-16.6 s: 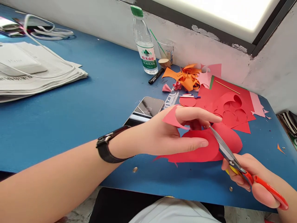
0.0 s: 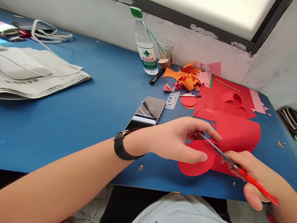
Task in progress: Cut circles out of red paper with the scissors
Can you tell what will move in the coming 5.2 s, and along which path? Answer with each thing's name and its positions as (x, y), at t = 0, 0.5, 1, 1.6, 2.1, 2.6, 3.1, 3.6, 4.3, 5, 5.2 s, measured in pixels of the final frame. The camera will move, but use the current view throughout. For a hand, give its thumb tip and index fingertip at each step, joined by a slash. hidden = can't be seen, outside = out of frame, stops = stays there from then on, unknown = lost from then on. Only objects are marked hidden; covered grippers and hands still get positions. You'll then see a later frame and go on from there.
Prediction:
red paper sheet with round cutouts: (232, 138) (235, 139) (235, 137) (235, 137) (235, 137) (236, 138) (236, 138) (235, 138) (230, 140) (220, 149) (219, 151)
red paper circle: (196, 158) (196, 157) (198, 152) (198, 154) (197, 154) (197, 155) (196, 157) (195, 157) (194, 155) stops
left hand: (210, 161)/(221, 146) (209, 156)/(220, 143) (209, 151)/(221, 141) (207, 150)/(220, 142) (207, 151)/(220, 142) (207, 153)/(220, 144) (206, 153)/(218, 145) (205, 155)/(218, 145) (204, 154)/(218, 143) stops
right hand: (232, 200)/(236, 172) (227, 203)/(233, 171) (230, 201)/(235, 170) unknown

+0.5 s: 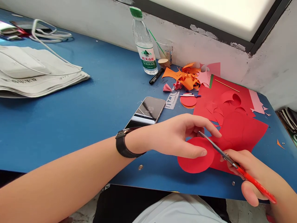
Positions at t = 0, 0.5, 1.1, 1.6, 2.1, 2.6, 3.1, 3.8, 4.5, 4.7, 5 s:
red paper sheet with round cutouts: (234, 138) (234, 135) (235, 135) (235, 136) (235, 136) (235, 137) (235, 137) (230, 139) (219, 148) (218, 149) (217, 152)
left hand: (209, 155)/(220, 142) (209, 150)/(221, 140) (207, 149)/(220, 141) (207, 150)/(220, 141) (207, 151)/(220, 143) (206, 152)/(218, 144) (205, 153)/(218, 144) stops

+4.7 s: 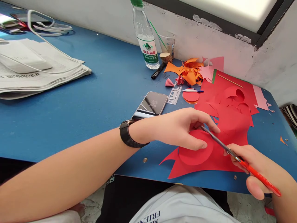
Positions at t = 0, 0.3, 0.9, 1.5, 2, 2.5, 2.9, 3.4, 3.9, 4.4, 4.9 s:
scissors with red and yellow handles: (239, 159) (238, 159) (239, 160) (239, 160) (242, 153) (240, 154) (238, 155) (236, 156) (236, 157) (247, 132) (245, 130)
red paper sheet with round cutouts: (222, 144) (221, 147) (220, 149) (220, 149) (216, 157) stops
red paper circle: (196, 147) (196, 147) (195, 148) (194, 149) (197, 109) (193, 98) (193, 98) (193, 98) stops
left hand: (205, 147)/(220, 138) (206, 146)/(220, 137) (203, 150)/(218, 144) (201, 150)/(217, 144) (202, 103)/(201, 96) (197, 104)/(191, 99) (194, 102)/(189, 97) (190, 101)/(190, 100) (190, 99)/(188, 95) (205, 135)/(203, 115) (207, 146)/(203, 123)
right hand: (252, 201)/(237, 165) (255, 195)/(237, 167) (252, 191)/(237, 170) (253, 191)/(240, 168) (255, 178)/(230, 156) (248, 182)/(228, 158) (245, 185)/(229, 160) (233, 178)/(228, 161) (235, 181)/(229, 162) (239, 132)/(234, 132) (233, 128)/(233, 130)

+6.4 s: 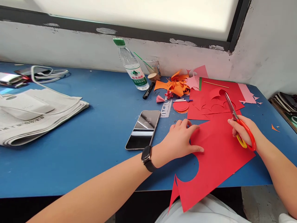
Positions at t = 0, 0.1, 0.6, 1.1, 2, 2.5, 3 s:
scissors with red and yellow handles: (238, 120) (237, 119) (238, 112) (235, 111) (232, 110) (233, 118) (245, 111)
red paper sheet with round cutouts: (214, 157) (214, 157) (214, 157) (214, 157) (214, 157) (216, 158) (220, 160)
left hand: (203, 151)/(199, 129) (203, 158)/(202, 130) (202, 161)/(206, 137) (203, 155)/(205, 138) (204, 156)/(206, 138) (203, 154)/(205, 136) (201, 141)/(204, 139)
right hand: (227, 118)/(232, 126) (226, 118)/(231, 124) (231, 113)/(230, 116) (228, 114)/(227, 113) (223, 115)/(225, 115) (229, 122)/(226, 124) (241, 116)/(233, 115)

